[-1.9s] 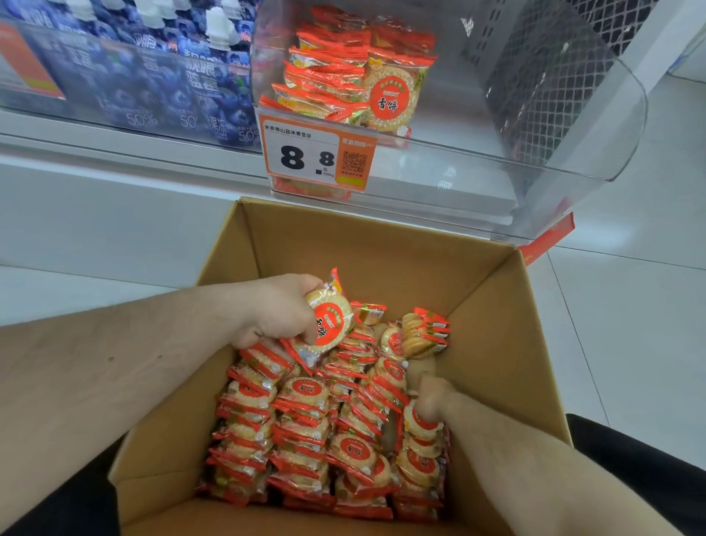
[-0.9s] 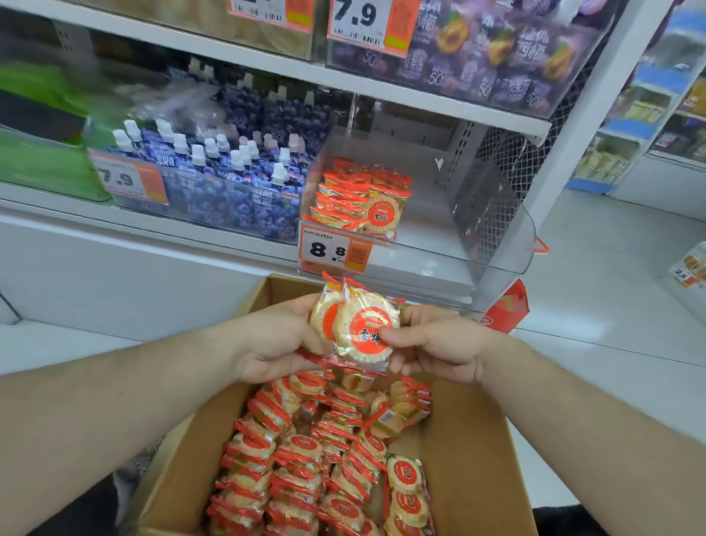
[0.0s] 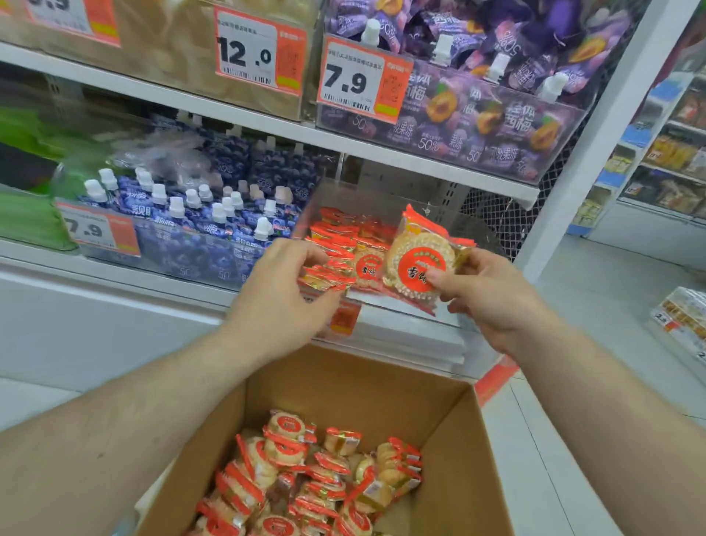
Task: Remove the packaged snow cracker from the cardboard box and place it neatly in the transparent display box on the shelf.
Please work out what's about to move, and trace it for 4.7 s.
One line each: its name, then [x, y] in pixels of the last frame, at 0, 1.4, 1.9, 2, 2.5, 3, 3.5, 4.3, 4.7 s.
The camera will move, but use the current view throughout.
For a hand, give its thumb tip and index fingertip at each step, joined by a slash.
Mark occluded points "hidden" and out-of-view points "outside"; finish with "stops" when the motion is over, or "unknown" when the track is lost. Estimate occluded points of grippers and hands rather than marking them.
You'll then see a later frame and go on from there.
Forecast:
red-edged snow cracker packet: [420, 267] [368, 279] stops
red-edged snow cracker packet: hidden hidden hidden hidden [332, 501] [301, 434] [299, 426] [348, 395] hidden
red-edged snow cracker packet: hidden hidden hidden hidden hidden [365, 467] [380, 484] [388, 375] [369, 389]
left hand: [341, 292]/[332, 265] [325, 403]/[339, 392] unknown
right hand: [423, 275]/[431, 265] [360, 361]/[360, 367] outside outside [334, 505]/[324, 472] [350, 472]/[370, 444] [396, 474]/[386, 461] [401, 393]/[412, 383] [380, 415]/[399, 403]

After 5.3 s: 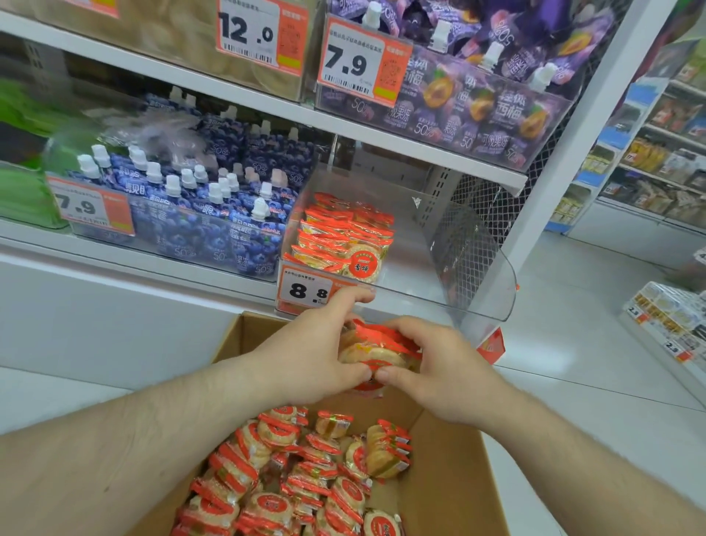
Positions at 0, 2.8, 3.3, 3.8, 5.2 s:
red-edged snow cracker packet: [376, 354] [364, 275] stops
red-edged snow cracker packet: hidden [324, 434] [280, 384] [286, 373] hidden
red-edged snow cracker packet: hidden hidden [272, 507] [303, 497] [365, 365]
left hand: [376, 368]/[382, 292] [323, 407]/[320, 421] [258, 406]/[278, 408] [272, 404]/[311, 344] [352, 379]/[383, 282]
right hand: [372, 374]/[368, 329] [297, 422]/[310, 396] [273, 488]/[283, 495] [304, 512]/[295, 466] [363, 377]/[369, 310]

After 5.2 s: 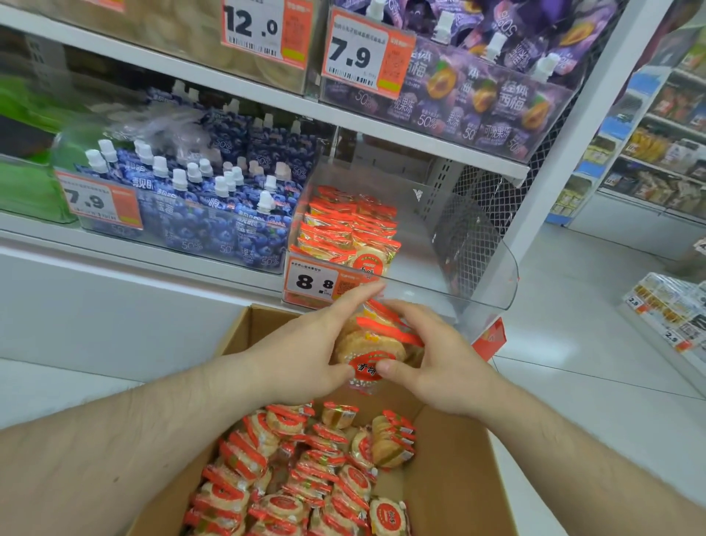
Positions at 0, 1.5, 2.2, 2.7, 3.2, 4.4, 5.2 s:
red-edged snow cracker packet: [372, 351] [375, 282] stops
red-edged snow cracker packet: hidden hidden hidden [299, 422] [299, 399] hidden hidden
red-edged snow cracker packet: hidden hidden hidden [274, 522] [278, 523] [362, 357] [417, 248]
left hand: [360, 365]/[389, 271] [318, 356]/[338, 319] unknown
right hand: [371, 364]/[375, 299] [376, 273]/[371, 256] [292, 528]/[289, 505] [327, 431]/[319, 418] [269, 526]/[306, 510] [356, 392]/[354, 370] [422, 253]/[419, 208]

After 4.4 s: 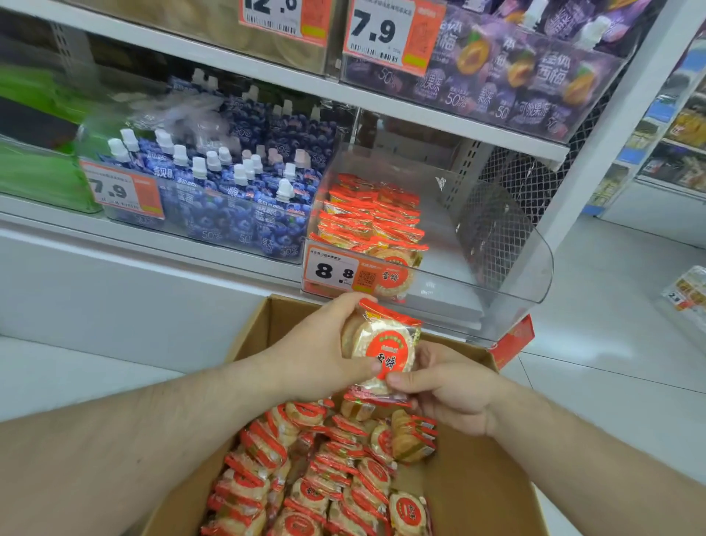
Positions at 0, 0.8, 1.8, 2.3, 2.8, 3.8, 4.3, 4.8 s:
red-edged snow cracker packet: [385, 351] [445, 237] [390, 283] stops
red-edged snow cracker packet: hidden hidden hidden hidden [313, 514] [307, 396] [323, 361] hidden
red-edged snow cracker packet: hidden hidden hidden hidden hidden outside [389, 383] [421, 282]
left hand: [388, 368]/[380, 301] [368, 304]/[368, 224] [343, 311]/[350, 238] [303, 409]/[317, 381] [298, 414]/[312, 394] [295, 401]/[324, 356] [313, 370]/[334, 320] [393, 302]/[404, 227]
right hand: [378, 387]/[375, 364] [450, 241]/[447, 194] [383, 279]/[389, 279] [300, 483]/[316, 478] [311, 520]/[327, 497] outside [394, 392]/[374, 378] [426, 299]/[420, 290]

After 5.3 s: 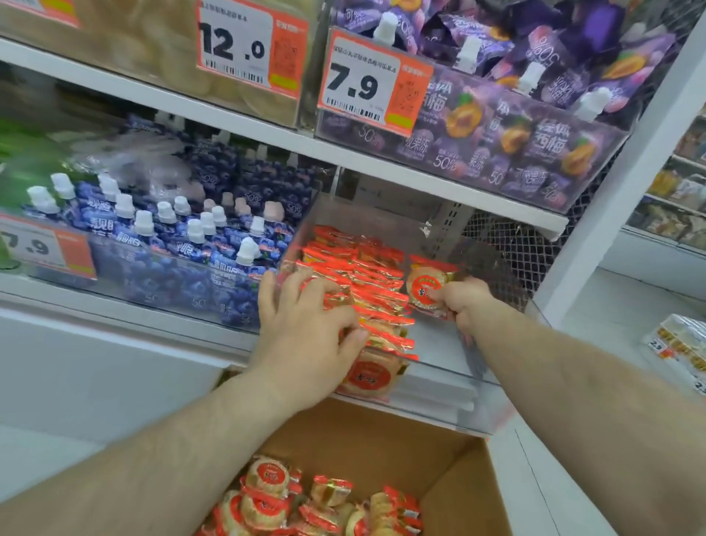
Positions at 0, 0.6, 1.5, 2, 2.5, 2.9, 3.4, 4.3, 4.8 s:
red-edged snow cracker packet: [428, 287] [411, 277] [411, 280] [411, 282] [411, 282] [411, 282] [411, 282] [411, 282] hidden
red-edged snow cracker packet: [268, 474] [268, 474] [268, 474] [268, 474] [268, 474] [252, 429] [241, 453] hidden hidden
red-edged snow cracker packet: hidden hidden [257, 511] [257, 511] [257, 511] [257, 511] [265, 518] [349, 460] [435, 357]
left hand: [367, 328]/[352, 338] [357, 332]/[345, 342] [363, 338]/[350, 344] [282, 442]/[300, 445] [252, 455]/[268, 450] [260, 431]/[267, 379] [233, 464]/[272, 411] [337, 498]/[368, 405] [375, 397]/[385, 284]
right hand: [424, 296]/[439, 289] [408, 294]/[408, 289] [409, 278]/[414, 288] [319, 501]/[319, 514] [293, 500]/[292, 505] [256, 456]/[259, 453] [262, 523]/[279, 521] [349, 491]/[372, 423] [434, 384]/[445, 336]

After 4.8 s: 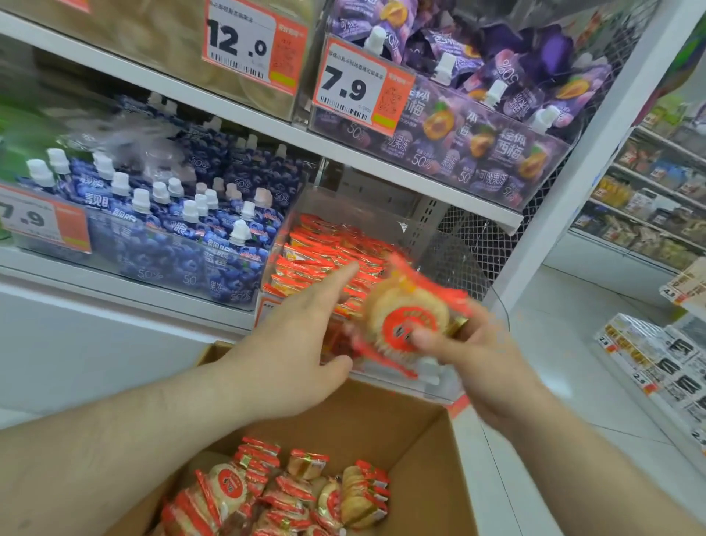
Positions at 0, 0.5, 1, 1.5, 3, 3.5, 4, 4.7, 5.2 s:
red-edged snow cracker packet: [407, 322] [404, 280] [394, 273] [389, 279] [389, 279] [389, 279] [389, 279] [389, 279] hidden
red-edged snow cracker packet: hidden hidden hidden hidden [235, 449] [237, 427] [219, 445] hidden hidden
red-edged snow cracker packet: [227, 484] [227, 484] [227, 484] [227, 484] [227, 484] [227, 484] [248, 512] [312, 424] [398, 307]
left hand: [356, 356]/[368, 260] [319, 347]/[352, 275] [316, 342]/[350, 279] [305, 343]/[329, 323] [231, 443]/[249, 426] [212, 433]/[238, 424] [197, 415]/[239, 431] [280, 408]/[326, 329] [322, 327]/[339, 259]
right hand: [406, 344]/[417, 306] [397, 287]/[410, 275] [383, 285]/[394, 282] [411, 271]/[417, 250] [269, 451]/[263, 444] [251, 442]/[243, 431] [241, 529]/[259, 533] [327, 439]/[320, 406] [411, 323]/[410, 303]

